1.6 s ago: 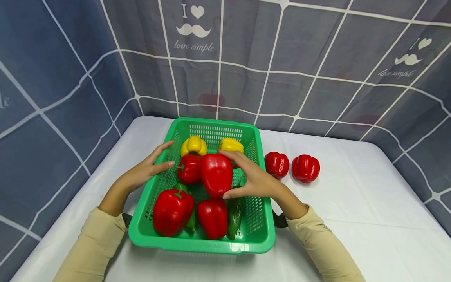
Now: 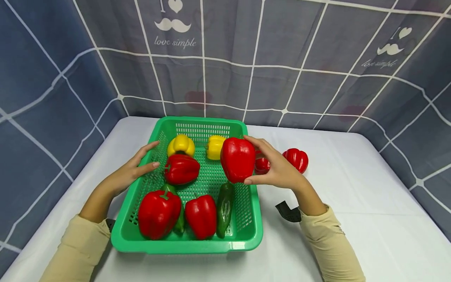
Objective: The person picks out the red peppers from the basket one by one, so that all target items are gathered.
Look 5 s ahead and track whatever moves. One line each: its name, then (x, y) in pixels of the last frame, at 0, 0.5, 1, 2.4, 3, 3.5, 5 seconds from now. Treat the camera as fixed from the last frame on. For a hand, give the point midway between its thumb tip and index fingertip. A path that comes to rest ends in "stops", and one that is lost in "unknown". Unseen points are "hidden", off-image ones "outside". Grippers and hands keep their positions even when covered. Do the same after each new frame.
red bell pepper: (237, 160) (260, 148) (285, 140) (330, 151) (329, 159) (325, 163) (324, 168)
right hand: (242, 159) (266, 147) (290, 140) (335, 151) (333, 160) (330, 164) (330, 158)

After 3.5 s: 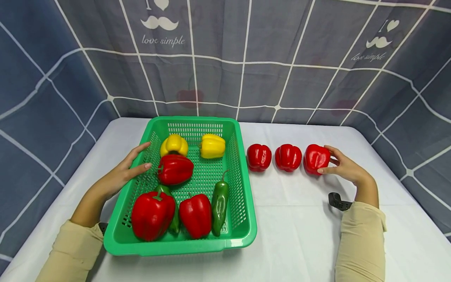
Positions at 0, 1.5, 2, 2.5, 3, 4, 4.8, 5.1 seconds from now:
right hand: (322, 158) (322, 153) (316, 147) (292, 142) (253, 152) (205, 196) (195, 210) (194, 215)

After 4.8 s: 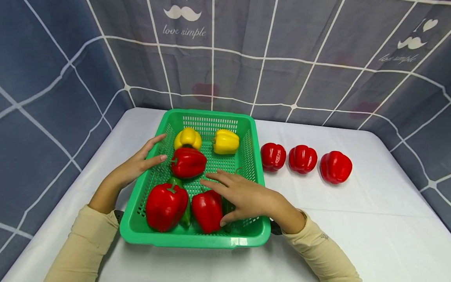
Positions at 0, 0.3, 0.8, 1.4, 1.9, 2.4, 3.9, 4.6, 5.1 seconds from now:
red bell pepper: (207, 211) (207, 212) (206, 209) (207, 211) (205, 204) (214, 194) (283, 172) (284, 172) (277, 179)
right hand: (208, 206) (206, 211) (205, 210) (205, 212) (204, 205) (215, 195) (287, 174) (287, 175) (277, 182)

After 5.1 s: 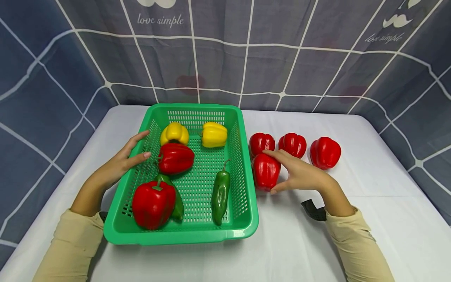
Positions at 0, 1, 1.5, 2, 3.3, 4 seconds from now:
red bell pepper: (266, 171) (261, 176) (262, 176) (259, 189) stops
right hand: (266, 173) (261, 178) (262, 177) (265, 176) (269, 170) (251, 153)

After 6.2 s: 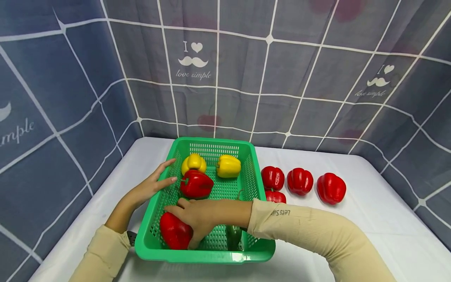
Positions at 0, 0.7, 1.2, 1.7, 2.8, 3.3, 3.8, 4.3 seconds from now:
red bell pepper: (176, 230) (186, 216) (207, 199) (227, 191) (274, 176) (297, 177) (314, 185) (318, 197)
right hand: (173, 233) (183, 215) (204, 200) (223, 192) (266, 177) (289, 179) (307, 188) (311, 200)

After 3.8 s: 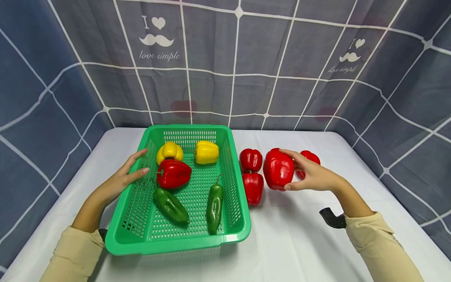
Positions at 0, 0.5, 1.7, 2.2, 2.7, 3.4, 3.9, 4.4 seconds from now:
red bell pepper: (278, 169) (283, 180) (276, 185) (273, 191) stops
right hand: (281, 170) (286, 181) (284, 186) (287, 184) (293, 182) (246, 145) (195, 153) (179, 159)

